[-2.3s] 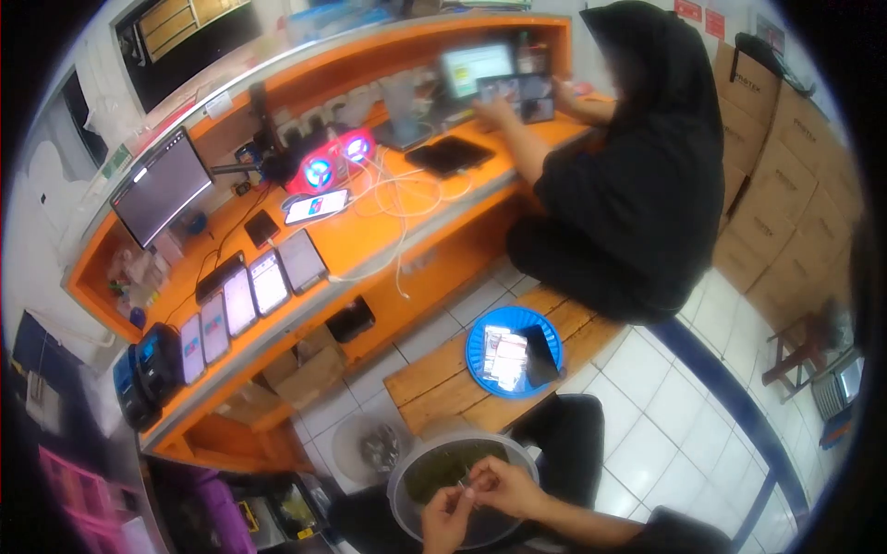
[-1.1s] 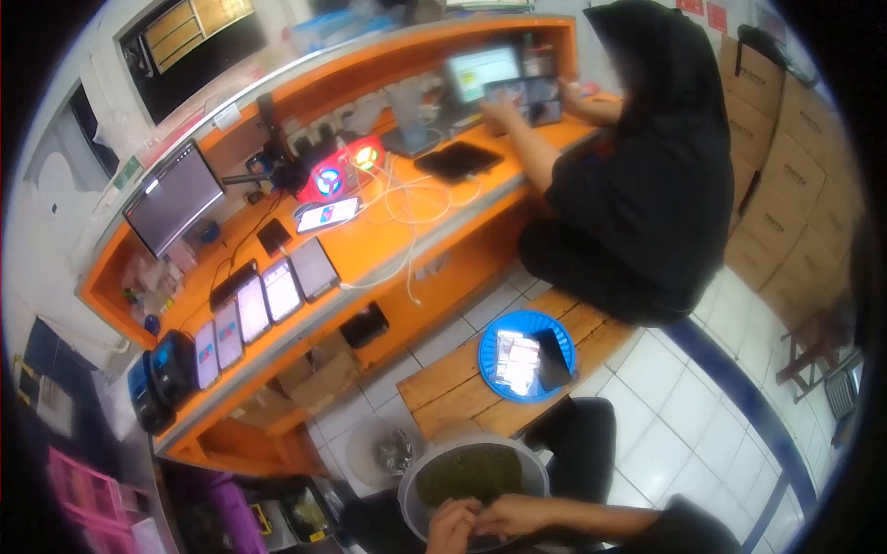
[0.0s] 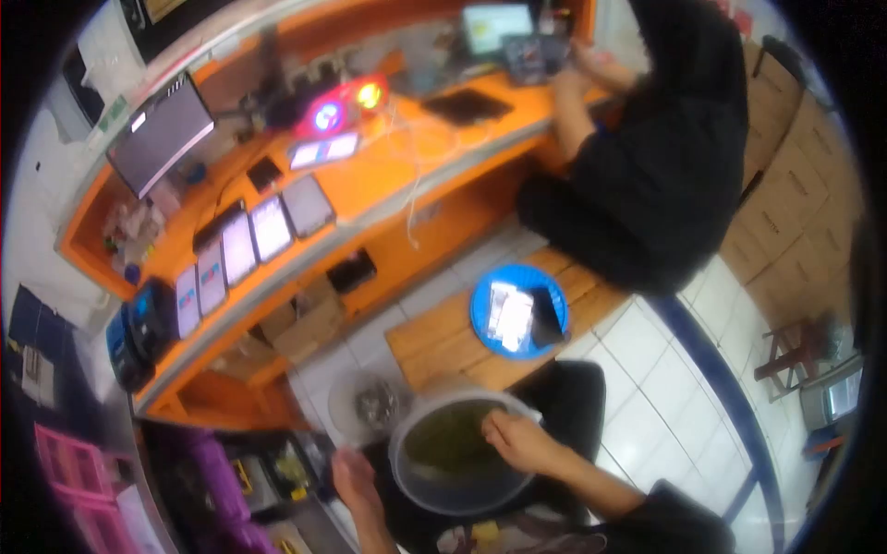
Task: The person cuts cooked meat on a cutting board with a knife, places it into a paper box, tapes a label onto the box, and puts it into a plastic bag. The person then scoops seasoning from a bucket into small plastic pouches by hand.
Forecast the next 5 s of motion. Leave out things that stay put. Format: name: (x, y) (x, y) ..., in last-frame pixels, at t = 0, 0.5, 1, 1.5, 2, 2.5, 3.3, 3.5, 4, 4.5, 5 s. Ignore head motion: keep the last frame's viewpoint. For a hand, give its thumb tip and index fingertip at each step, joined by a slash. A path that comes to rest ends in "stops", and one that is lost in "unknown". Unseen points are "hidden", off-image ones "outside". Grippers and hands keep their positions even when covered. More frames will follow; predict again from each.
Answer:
left hand: (347, 460)/(354, 444) (365, 451)/(382, 440) stops
right hand: (486, 437)/(487, 433) (493, 469)/(492, 463) (487, 474)/(484, 468) (476, 465)/(477, 460) (482, 464)/(483, 462) (491, 464)/(492, 462) (480, 461)/(486, 459) (481, 461)/(487, 459) (475, 463)/(485, 460) stops

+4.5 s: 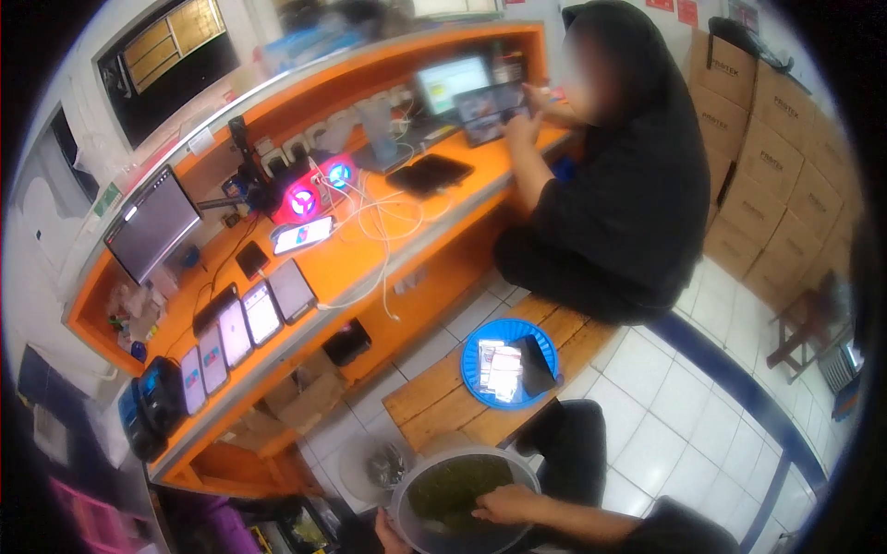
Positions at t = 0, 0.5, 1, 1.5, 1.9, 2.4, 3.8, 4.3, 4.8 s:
small clear plastic pouch: hidden hidden hidden hidden (390, 515) (364, 527) (367, 534) stops
left hand: (378, 509)/(395, 502) (378, 509)/(394, 499) (379, 509)/(394, 500) (379, 509)/(395, 500) (376, 510)/(391, 501) (344, 524)/(360, 512) (357, 539)/(369, 520) (373, 536)/(378, 513) (373, 543)/(376, 519)

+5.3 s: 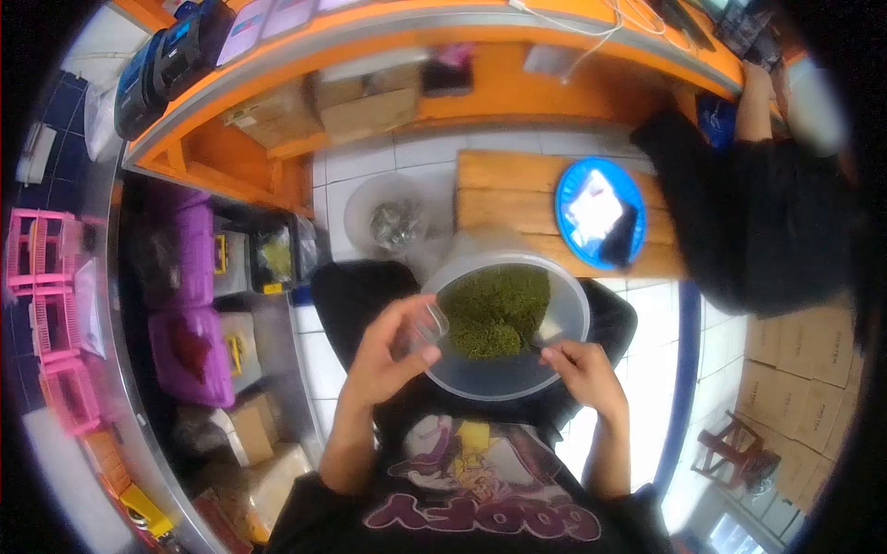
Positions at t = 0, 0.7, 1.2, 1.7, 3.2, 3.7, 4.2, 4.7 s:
small clear plastic pouch: (427, 325) (457, 349) (489, 348) (486, 343) (509, 349) (379, 266) hidden hidden
small dark spoon: (531, 343) (530, 339) (526, 345) hidden hidden hidden (526, 321) hidden
left hand: (438, 352)/(430, 300) (469, 372)/(462, 318) (500, 367)/(499, 315) (501, 358)/(484, 319) (501, 348)/(499, 342) (365, 271)/(369, 270) (363, 265)/(351, 257) (369, 300)/(361, 289)
right hand: (547, 355)/(548, 361) (559, 347)/(559, 354) (541, 356)/(545, 355) (566, 356)/(578, 338) (515, 361)/(523, 304) (564, 352)/(588, 295) (603, 242)/(604, 240) (595, 238)/(594, 239)

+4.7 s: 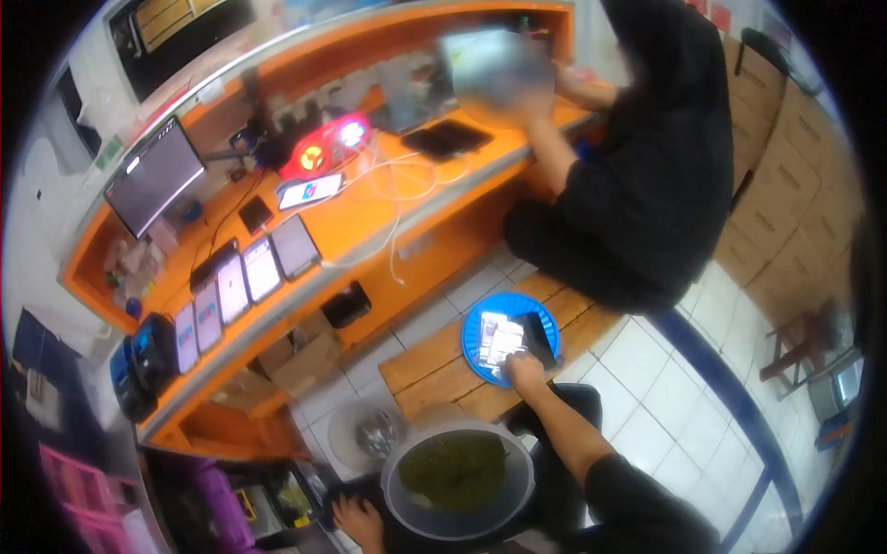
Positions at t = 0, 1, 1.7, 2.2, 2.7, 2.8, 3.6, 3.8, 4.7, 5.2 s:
small clear plastic pouch: (504, 367) (457, 510) (458, 490) (453, 482) (458, 488) (459, 488) (454, 504) (455, 513) (463, 504) (385, 492)
left hand: (366, 503)/(357, 498) (447, 492)/(448, 488) (452, 492)/(453, 489) (434, 488)/(427, 489) (456, 482)/(452, 483) (456, 483)/(455, 483) (441, 496)/(445, 498) (445, 502)/(452, 502) (480, 511)/(460, 479) (392, 502)/(377, 476)
right hand: (511, 364)/(513, 364) (468, 502)/(461, 482) (468, 489)/(462, 472) (477, 473)/(474, 469) (465, 481)/(465, 465) (465, 483)/(466, 466) (472, 507)/(471, 501) (461, 532)/(462, 520) (465, 480)/(454, 500) (477, 451)/(472, 453)

